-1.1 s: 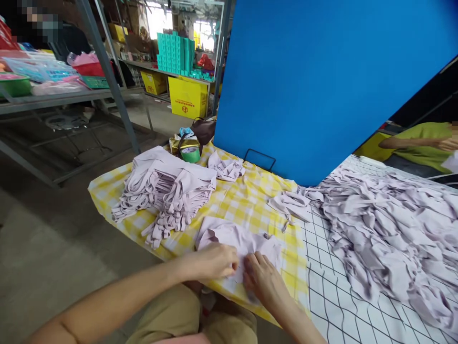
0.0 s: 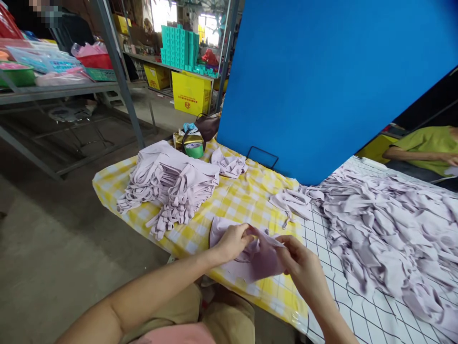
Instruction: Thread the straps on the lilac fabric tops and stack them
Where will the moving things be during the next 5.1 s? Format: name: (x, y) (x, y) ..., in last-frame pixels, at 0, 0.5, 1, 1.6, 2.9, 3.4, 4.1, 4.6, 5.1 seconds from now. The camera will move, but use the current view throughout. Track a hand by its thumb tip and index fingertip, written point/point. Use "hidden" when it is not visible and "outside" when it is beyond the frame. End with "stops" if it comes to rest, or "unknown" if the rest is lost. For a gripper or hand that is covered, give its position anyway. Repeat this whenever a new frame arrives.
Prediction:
lilac strappy fabric top: (252, 253) (248, 247) (254, 237) (256, 244) (294, 231) hidden (257, 248) (254, 239) (255, 238)
left hand: (252, 237)/(256, 236) (263, 297)/(260, 279) (240, 212)/(222, 217) (281, 226)/(272, 223) (222, 173)/(219, 179) unknown
right hand: (278, 246)/(274, 247) (289, 243)/(280, 247) (304, 242)/(306, 258) (274, 220)/(281, 236) (396, 288)/(378, 277) unknown

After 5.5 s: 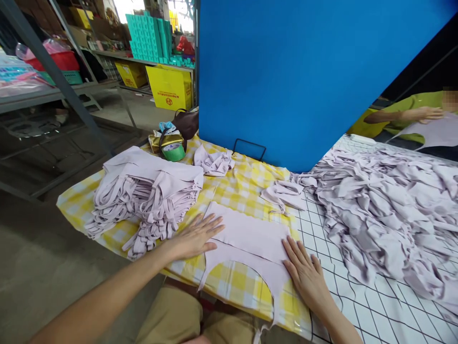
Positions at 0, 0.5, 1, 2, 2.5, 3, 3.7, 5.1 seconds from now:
left hand: (216, 246)/(225, 227) (251, 271)/(258, 247) (272, 290)/(278, 265) (272, 289)/(278, 265) outside (296, 302)/(290, 324) (259, 256)/(260, 253) (266, 252)/(263, 251)
right hand: (284, 259)/(281, 241) (256, 335)/(257, 324) (259, 324)/(264, 311) outside (312, 335)/(292, 317) (296, 309)/(286, 295) (282, 273)/(279, 275) (280, 258)/(270, 255)

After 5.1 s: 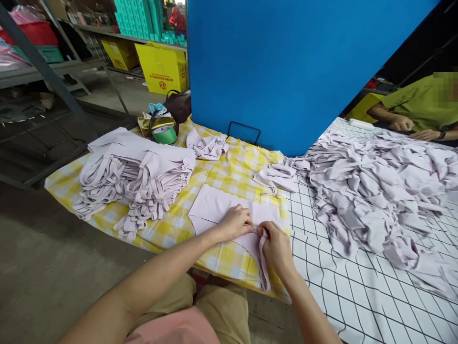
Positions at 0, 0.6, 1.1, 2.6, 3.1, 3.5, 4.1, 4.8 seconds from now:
lilac strappy fabric top: (233, 215) (234, 216) (235, 219) (235, 221) (218, 217) (218, 217) (227, 218) (232, 218)
left hand: (255, 230)/(253, 229) (257, 229)/(254, 229) (244, 244)/(255, 232) (211, 233)/(221, 218) (206, 230)/(216, 234) (209, 236)/(213, 240) (209, 239)/(210, 243) (212, 236)/(202, 238)
right hand: (267, 235)/(258, 232) (260, 230)/(253, 230) (281, 304)/(282, 287) unknown

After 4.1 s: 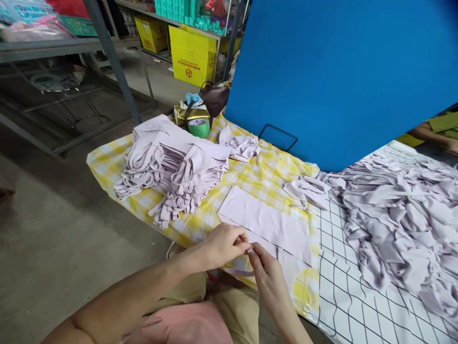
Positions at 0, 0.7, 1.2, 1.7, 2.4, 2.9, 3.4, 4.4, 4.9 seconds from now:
left hand: (246, 245)/(246, 249) (249, 242)/(239, 243) (243, 228)/(247, 226) (249, 221)/(248, 222) (249, 221)/(246, 223) (241, 224)/(245, 225) (239, 220)/(242, 225) (238, 222)/(243, 226) (242, 231)/(248, 223)
right hand: (248, 248)/(246, 261) (249, 247)/(243, 247) (255, 228)/(250, 234) (255, 223)/(251, 228) (256, 225)/(249, 225) (245, 252)/(246, 240) (232, 290)/(234, 268) (227, 292)/(226, 273) (230, 296)/(229, 278)

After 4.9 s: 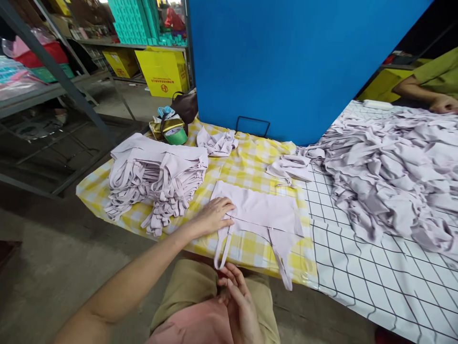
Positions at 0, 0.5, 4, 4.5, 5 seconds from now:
lilac strappy fabric top: (256, 213) (251, 213) (155, 154) stops
lilac strappy fabric top: hidden hidden (419, 200) (282, 221) (254, 226)
left hand: (232, 220)/(237, 211) (267, 246)/(280, 235) (220, 188)/(228, 173) (287, 226)/(282, 213) (242, 213)/(242, 199)
right hand: (229, 282)/(229, 267) (284, 288)/(283, 289) (446, 186)/(431, 195) (315, 175)/(310, 179) (269, 218)/(264, 210)

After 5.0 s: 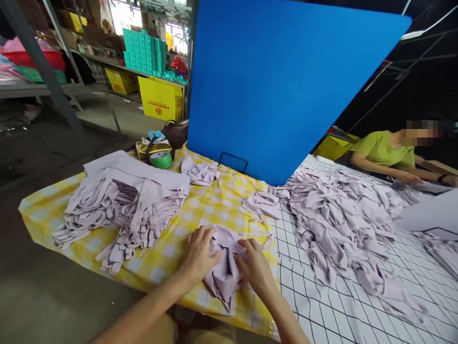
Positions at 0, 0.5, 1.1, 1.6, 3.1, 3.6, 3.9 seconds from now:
lilac strappy fabric top: (225, 263) (240, 247) (242, 228) (216, 239) (286, 263) (303, 329) hidden
left hand: (215, 248)/(217, 232) (226, 279)/(229, 255) (181, 217)/(177, 221) (222, 218)/(192, 222) (201, 241)/(201, 247) unknown
right hand: (240, 255)/(236, 246) (276, 228)/(274, 229) (346, 209)/(353, 214) (277, 212)/(279, 212) unknown

